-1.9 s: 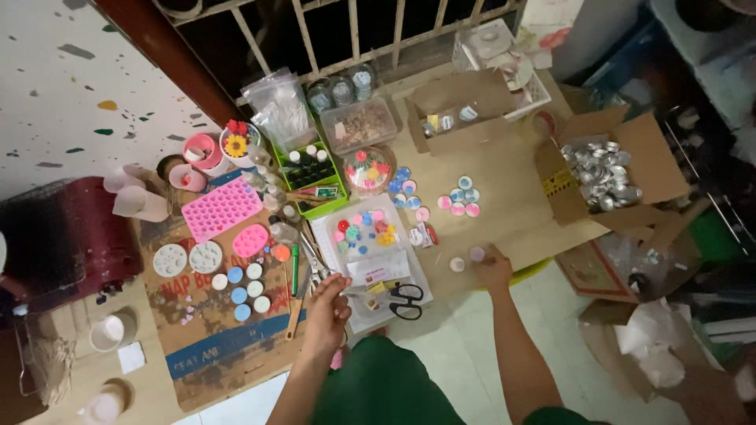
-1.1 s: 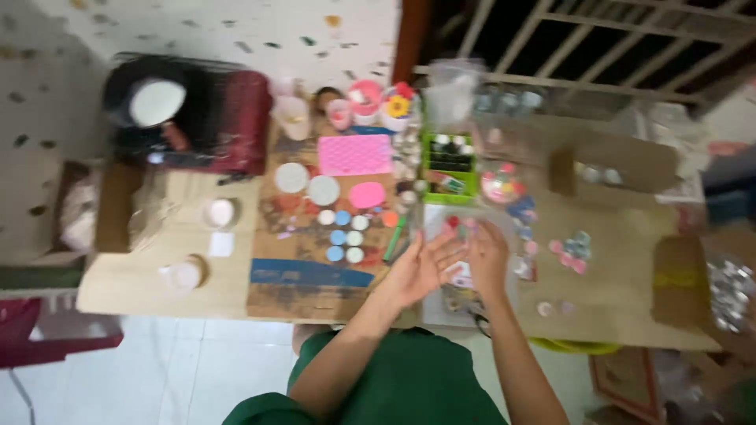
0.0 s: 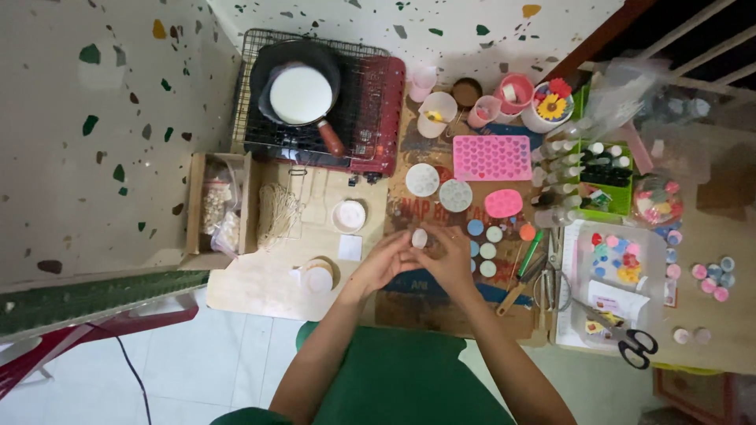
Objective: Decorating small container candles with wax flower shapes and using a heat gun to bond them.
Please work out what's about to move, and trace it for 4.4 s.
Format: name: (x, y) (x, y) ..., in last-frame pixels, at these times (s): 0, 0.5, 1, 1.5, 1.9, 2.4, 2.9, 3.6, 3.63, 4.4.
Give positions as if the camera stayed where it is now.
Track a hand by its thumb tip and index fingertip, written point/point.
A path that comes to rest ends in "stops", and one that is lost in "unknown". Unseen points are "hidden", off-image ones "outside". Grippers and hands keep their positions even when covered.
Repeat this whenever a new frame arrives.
white tealight candle: (419, 238) (359, 236) (379, 234) (375, 230) (376, 229) (373, 232) (409, 234) (459, 262) (459, 263) (454, 248)
small lilac wax shape: hidden (422, 235) (405, 241) (383, 250) (384, 247) (382, 250) (409, 250) (426, 258) (426, 258) (448, 269)
small lilac wax shape: hidden hidden hidden hidden hidden (414, 242) (454, 232) (467, 260) (467, 261) (457, 240)
left hand: (409, 233)/(413, 233) (344, 231)/(359, 237) (366, 226)/(385, 232) (361, 222)/(388, 224) (361, 221)/(388, 224) (358, 223)/(384, 225) (395, 224)/(419, 224) (446, 244)/(462, 251) (447, 244)/(463, 252) (437, 237)/(464, 235)
right hand: (414, 251)/(423, 227) (421, 243)/(428, 234) (406, 247)/(410, 242) (423, 231)/(426, 226) (423, 232)/(427, 225) (418, 251)/(419, 245) (453, 236)/(459, 224) (472, 263)/(471, 256) (472, 263)/(472, 256) (450, 275)/(462, 268)

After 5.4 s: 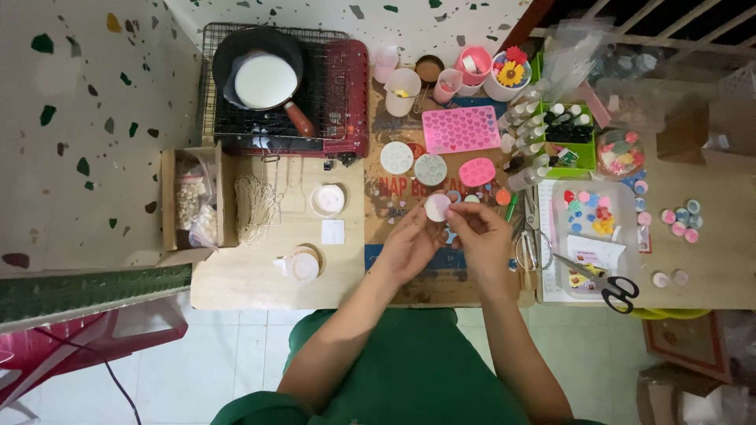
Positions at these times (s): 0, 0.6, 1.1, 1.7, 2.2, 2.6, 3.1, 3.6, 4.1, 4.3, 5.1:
small lilac wax shape: (444, 208) (440, 211) (433, 208) (439, 214) (437, 212) (435, 211) (435, 212) (433, 215) (432, 220) (439, 222) (451, 224)
small lilac wax shape: (441, 202) (440, 202) (432, 198) (440, 207) (439, 205) (438, 204) (438, 204) (434, 207) (434, 212) (440, 215) (452, 218)
left hand: (422, 206)/(441, 188) (418, 204)/(428, 200) (412, 199)/(424, 191) (418, 204)/(434, 197) (416, 205)/(430, 201) (414, 203)/(427, 203) (415, 205)/(429, 202) (413, 205)/(422, 204) (413, 210)/(423, 204) (419, 213)/(433, 205) (431, 214)/(446, 205)
right hand: (450, 213)/(455, 208) (459, 207)/(461, 204) (467, 205)/(466, 202) (437, 216)/(443, 200) (437, 214)/(446, 211) (432, 214)/(443, 209) (434, 214)/(444, 215) (465, 214)/(467, 208) (435, 224)/(447, 211) (434, 227)/(446, 215) (445, 228)/(458, 228)

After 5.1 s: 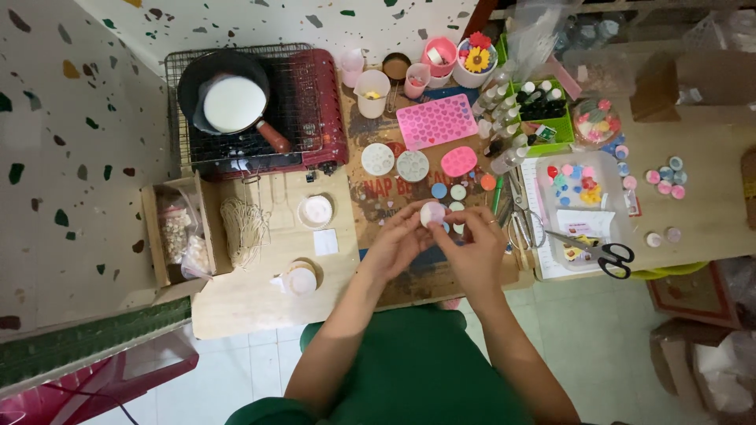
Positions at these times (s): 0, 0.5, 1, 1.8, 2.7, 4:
white tealight candle: (432, 215) (439, 217) (443, 221) (444, 222) (447, 223) (445, 230)
small lilac wax shape: (437, 218) (444, 223) (449, 224) (450, 227) (452, 226) (454, 234)
small lilac wax shape: (438, 211) (445, 213) (449, 216) (449, 218) (453, 221) (451, 227)
left hand: (417, 211)/(431, 200) (421, 213)/(437, 206) (428, 215)/(441, 208) (429, 217)/(442, 210) (434, 221)/(449, 208) (433, 207)/(448, 225)
right hand: (432, 223)/(445, 221) (435, 232)/(447, 219) (450, 231)/(456, 223) (453, 232)/(454, 227) (461, 231)/(459, 220) (459, 235)/(462, 227)

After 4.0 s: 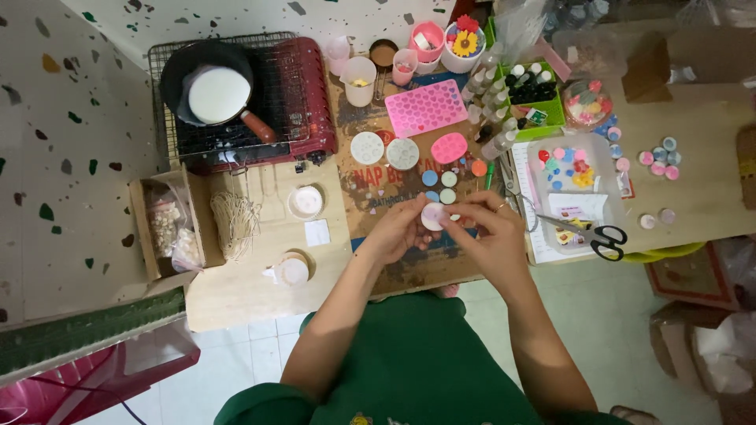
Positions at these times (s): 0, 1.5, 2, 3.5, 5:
white tealight candle: (433, 216) (436, 223) (438, 223) (461, 233) outside
small lilac wax shape: (439, 218) hidden (439, 228) (456, 238) outside
small lilac wax shape: (439, 213) hidden (444, 223) (463, 236) outside
left hand: (421, 193)/(436, 211) (427, 198)/(439, 220) (427, 197)/(440, 216) (450, 202)/(459, 230) outside
right hand: (444, 219)/(447, 210) (429, 235)/(428, 222) (447, 228)/(449, 223) (446, 252)/(473, 221) outside

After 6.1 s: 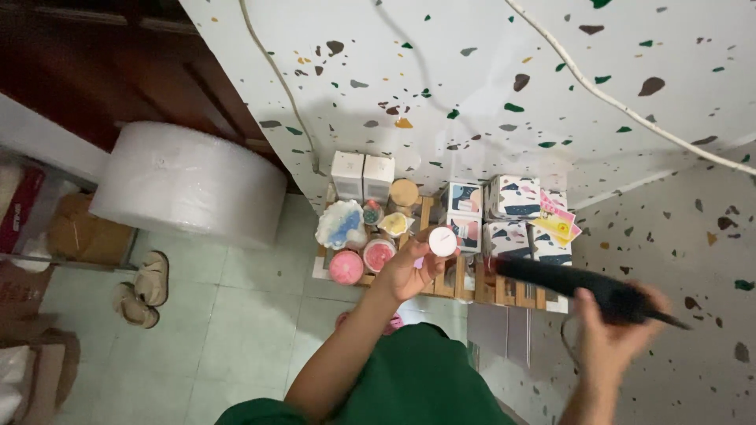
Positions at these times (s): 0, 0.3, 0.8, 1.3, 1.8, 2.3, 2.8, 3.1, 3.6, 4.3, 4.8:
white tealight candle: (442, 242) (443, 247) (449, 249) stops
black heat gun with red nozzle: (579, 286) (596, 305) (603, 311) (609, 317) (608, 320) (603, 318) stops
left hand: (425, 246)/(445, 230) (432, 258)/(445, 229) (437, 260)/(449, 232) (438, 266)/(451, 236) (432, 265)/(449, 237) (436, 267)/(450, 236) stops
right hand: (581, 295)/(641, 281) (627, 333)/(703, 316) (627, 336)/(735, 325) (636, 341)/(739, 334) (635, 346)/(739, 338) (628, 338)/(735, 337) (628, 337)/(738, 335) (628, 335)/(730, 329) (625, 332)/(730, 329) (629, 337)/(733, 333) (623, 333)/(731, 330)

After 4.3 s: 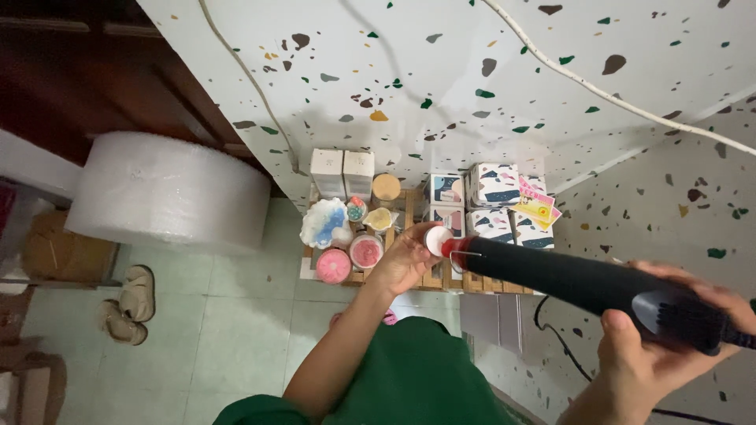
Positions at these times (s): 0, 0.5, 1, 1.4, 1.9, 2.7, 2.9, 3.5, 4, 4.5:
white tealight candle: (438, 241) (438, 240) (434, 232) (445, 237) (452, 233) (458, 239) (457, 239) (461, 253) stops
black heat gun with red nozzle: (586, 288) (585, 289) (603, 257) (489, 265) (495, 260) (504, 266) (504, 266) (504, 266) hidden hidden
small lilac wax shape: hidden hidden (414, 258) (422, 267) (434, 276) hidden hidden hidden hidden hidden
small lilac wax shape: hidden hidden hidden hidden (435, 268) hidden hidden (493, 251) (472, 252) (469, 251)
left hand: (427, 255)/(437, 224) (428, 255)/(436, 223) (419, 240)/(435, 221) (430, 241)/(447, 219) (434, 236)/(455, 222) (441, 249)/(462, 225) (444, 253)/(458, 227) (452, 269)/(457, 231) stops
right hand: (614, 307)/(710, 293) (608, 304)/(708, 290) (650, 265)/(693, 271) (510, 254)/(511, 267) (507, 253)/(516, 270) (450, 300)/(438, 283) (446, 303)/(439, 283) (503, 261)/(501, 253) (480, 260)/(478, 248) (479, 260)/(478, 249)

